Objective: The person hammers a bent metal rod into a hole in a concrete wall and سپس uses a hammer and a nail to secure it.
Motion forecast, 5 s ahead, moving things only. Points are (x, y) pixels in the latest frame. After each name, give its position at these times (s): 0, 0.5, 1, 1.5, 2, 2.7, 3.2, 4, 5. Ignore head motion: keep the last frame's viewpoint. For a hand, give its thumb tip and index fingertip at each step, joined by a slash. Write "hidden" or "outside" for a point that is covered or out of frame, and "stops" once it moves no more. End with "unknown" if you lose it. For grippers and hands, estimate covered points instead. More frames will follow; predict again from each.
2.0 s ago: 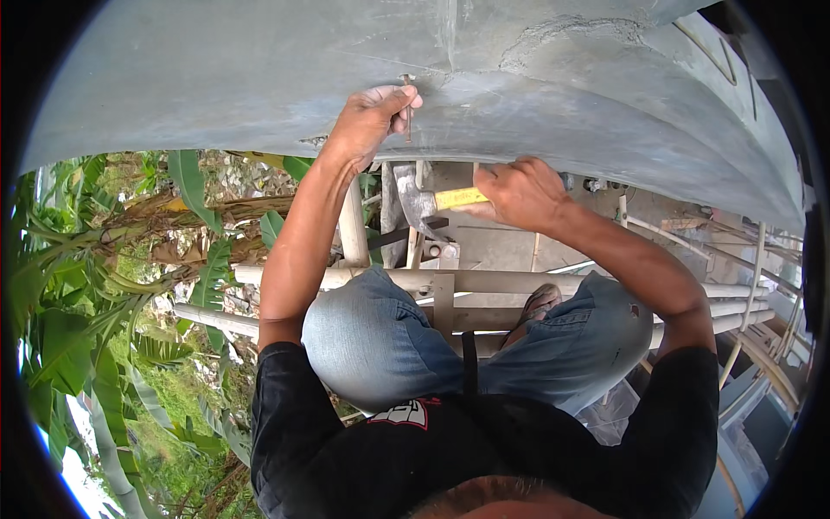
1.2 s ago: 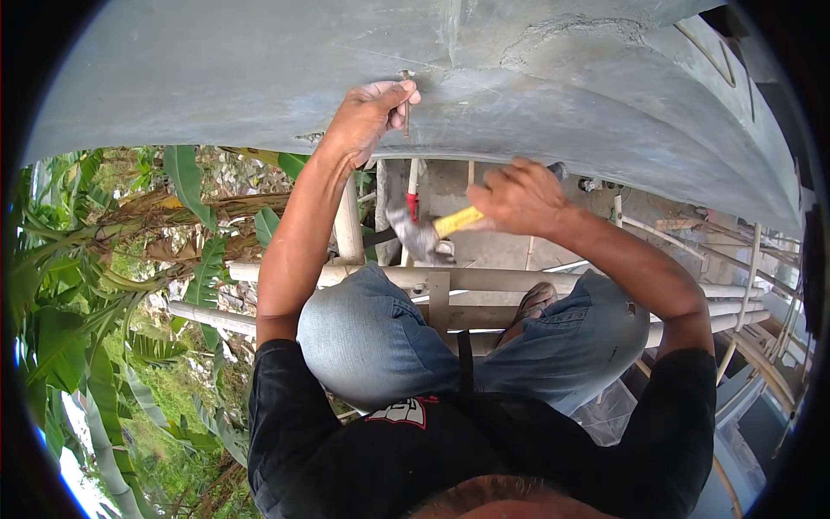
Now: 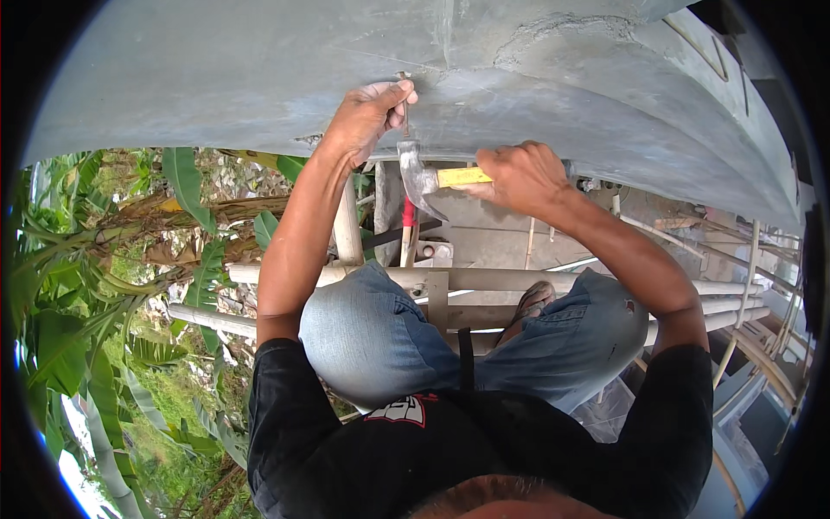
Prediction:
yellow-handled claw hammer: (475, 175) (479, 175) (482, 172) (476, 177) (472, 204) (475, 207) (485, 190) (496, 197) (476, 196)
left hand: (411, 82)/(416, 95) (409, 78)/(413, 95) (413, 83)/(416, 100) (415, 83)/(416, 101) (415, 83)/(417, 100) (412, 81)/(414, 97) (410, 82)/(418, 97) (413, 105)/(425, 121) (411, 88)/(422, 103)
right hand: (475, 206)/(501, 186) (479, 187)/(501, 168) (480, 187)/(505, 168) (473, 192)/(500, 176) (468, 217)/(493, 196) (466, 221)/(494, 195) (477, 205)/(502, 178) (489, 213)/(512, 187) (471, 210)/(497, 189)

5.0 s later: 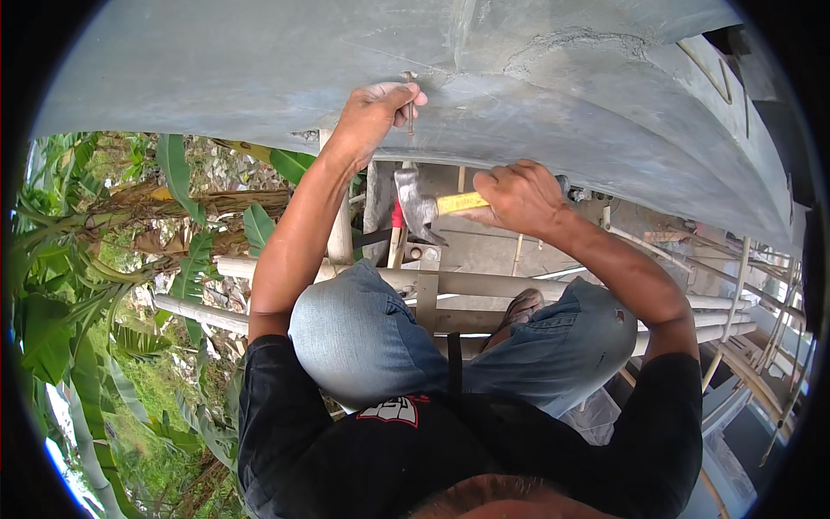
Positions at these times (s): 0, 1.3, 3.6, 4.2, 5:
yellow-handled claw hammer: (472, 200) (468, 215) (505, 186) (500, 206) (472, 193)
left hand: (414, 88)/(424, 104) (415, 81)/(423, 94) (421, 125)/(427, 138) (416, 106)/(429, 123) (416, 103)/(425, 122)
right hand: (466, 214)/(493, 194) (464, 225)/(486, 193) (494, 203)/(522, 186) (492, 226)/(510, 197) (466, 225)/(490, 197)

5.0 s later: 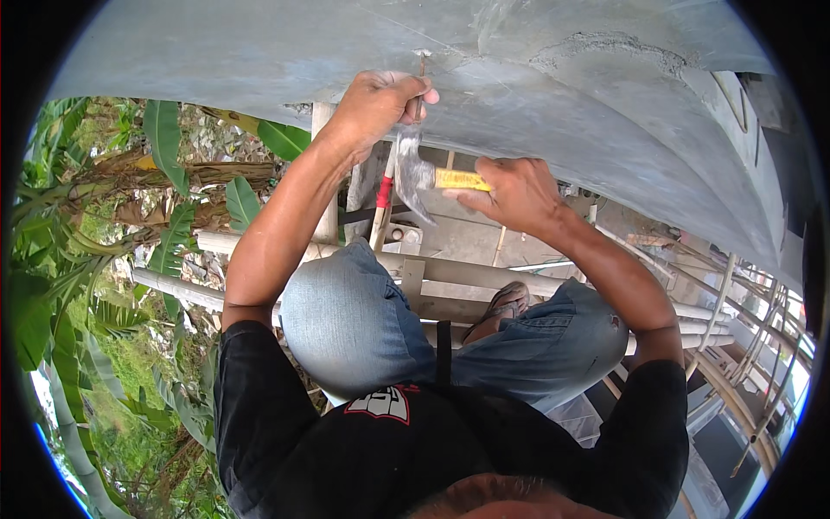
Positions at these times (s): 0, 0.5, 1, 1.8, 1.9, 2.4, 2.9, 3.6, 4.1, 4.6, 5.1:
yellow-handled claw hammer: (473, 182) (478, 177) (515, 189) (786, 165) (778, 155) (766, 164) (764, 166) hidden hidden (775, 181) (775, 181)
long steel nail: (420, 87) (423, 86) (415, 94) (434, 125) (423, 128) (438, 133) (437, 138) (438, 137) (431, 133) (399, 107) (380, 79)
U-shaped bent metal rod: (730, 104) (730, 104) (730, 104) (730, 104) (730, 104) (730, 104) (730, 104) (730, 104) (768, 106) (490, 186) (433, 114)
left hand: (428, 82)/(434, 103) (427, 80)/(431, 99) (418, 112)/(416, 125) (440, 145)/(440, 148) (433, 146)/(434, 149) (443, 150)/(441, 156) (441, 154)/(440, 160) (447, 146)/(448, 155) (436, 141)/(441, 147) (400, 115)/(410, 112) (394, 81)/(404, 81)
right hand: (464, 214)/(492, 188) (460, 202)/(493, 181) (508, 201)/(537, 180) (781, 162)/(781, 182) (775, 155)/(775, 177) (761, 164)/(763, 175) (761, 165)/(763, 170) (758, 133)/(762, 105) (771, 141)/(769, 134) (530, 198)/(534, 187) (458, 131)/(463, 124)

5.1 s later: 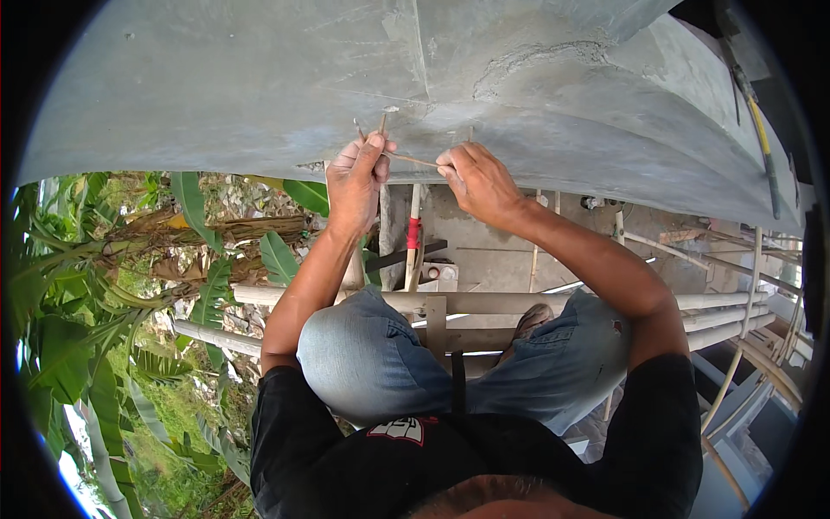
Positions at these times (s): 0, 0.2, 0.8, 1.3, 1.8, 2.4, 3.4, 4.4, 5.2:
long steel nail: (363, 139) (358, 143) (355, 137) (367, 133) (370, 142) (372, 140) (375, 139) (387, 143) (395, 154)
left hand: (374, 139)/(385, 136) (370, 141)/(381, 139) (373, 135)/(381, 132) (381, 128)/(390, 128) (389, 136)/(396, 136) (392, 136)/(399, 132) (394, 133)/(402, 132) (408, 138)/(409, 133) (420, 149)/(420, 143)

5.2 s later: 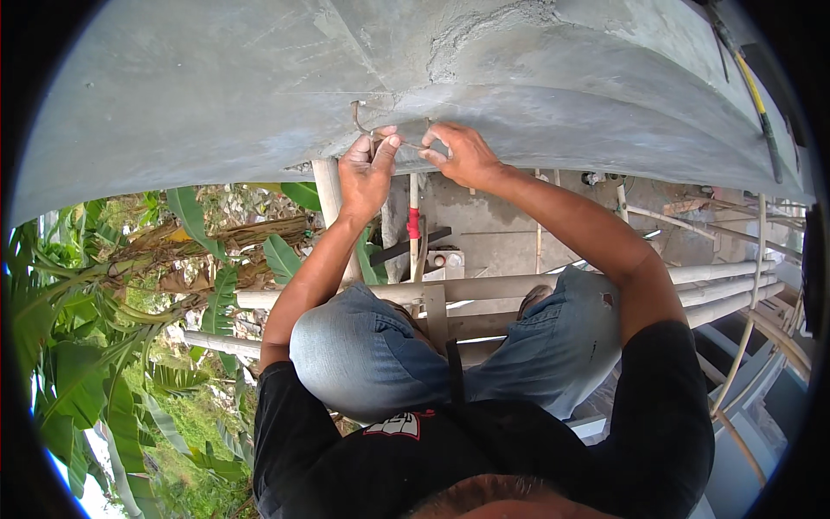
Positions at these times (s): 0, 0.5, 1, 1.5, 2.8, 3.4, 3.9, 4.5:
long steel nail: (372, 147) (374, 147) (377, 147) (388, 142) (431, 137) (400, 125) (415, 133) (403, 135)
U-shaped bent metal rod: (399, 143) (405, 144) (407, 140) (408, 141) (404, 147) (398, 184) (374, 196) (359, 195)
left hand: (397, 139)/(397, 133) (399, 138)/(398, 138) (402, 136)/(402, 138) (404, 132)/(408, 140) (405, 140)/(405, 140) (399, 188)/(397, 183) (379, 198)/(378, 193) (365, 198)/(362, 194)
right hand: (425, 155)/(431, 141) (426, 154)/(440, 144) (424, 156)/(433, 143) (400, 173)/(407, 163) (450, 161)/(454, 159) (404, 137)/(413, 132) (415, 142)/(429, 145) (407, 144)/(421, 147)

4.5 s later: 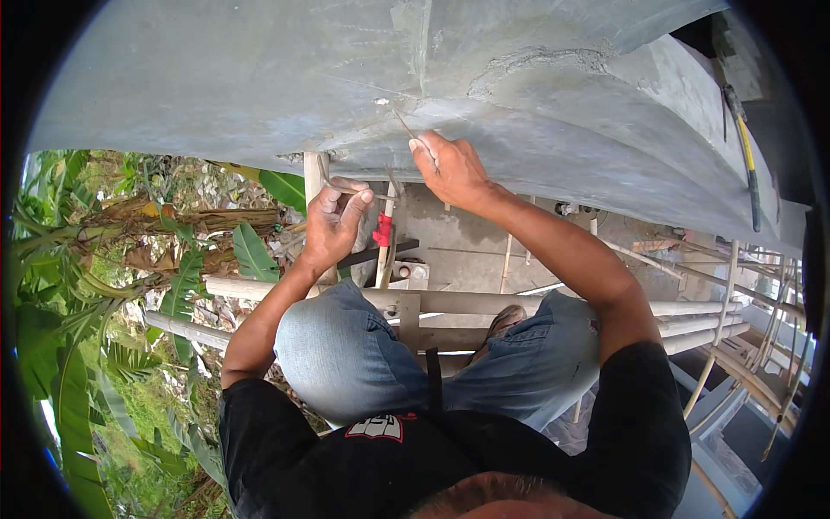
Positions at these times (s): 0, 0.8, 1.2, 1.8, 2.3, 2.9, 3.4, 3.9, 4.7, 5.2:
yellow-handled claw hammer: (747, 148) (747, 148) (747, 148) (747, 148) (747, 148) (747, 148) (752, 142) (671, 242) (519, 218) (522, 216)
long steel nail: (416, 140) (526, 196) (547, 194) (615, 183) (712, 176) (595, 182) (430, 189) (418, 141) (426, 136) (428, 132)
U-shaped bent metal rod: (363, 192) (685, 74) (646, 48) (659, 63) (674, 77) stops
left hand: (370, 196)/(367, 191) (704, 67)/(691, 58) (655, 23)/(642, 19) (707, 75)/(609, 2) (703, 204)/(696, 169) (601, 175)/(592, 176) (435, 181)/(445, 186) (414, 135)/(430, 134) (416, 124)/(435, 124) (415, 119)/(437, 120)
right hand: (420, 149)/(431, 154) (523, 205)/(521, 207) (547, 204)/(542, 210) (615, 203)/(601, 210) (713, 210)/(683, 211) (754, 160)/(765, 162) (752, 158)/(753, 163) (645, 235)/(644, 230) (502, 212)/(533, 210) (501, 202)/(529, 202)

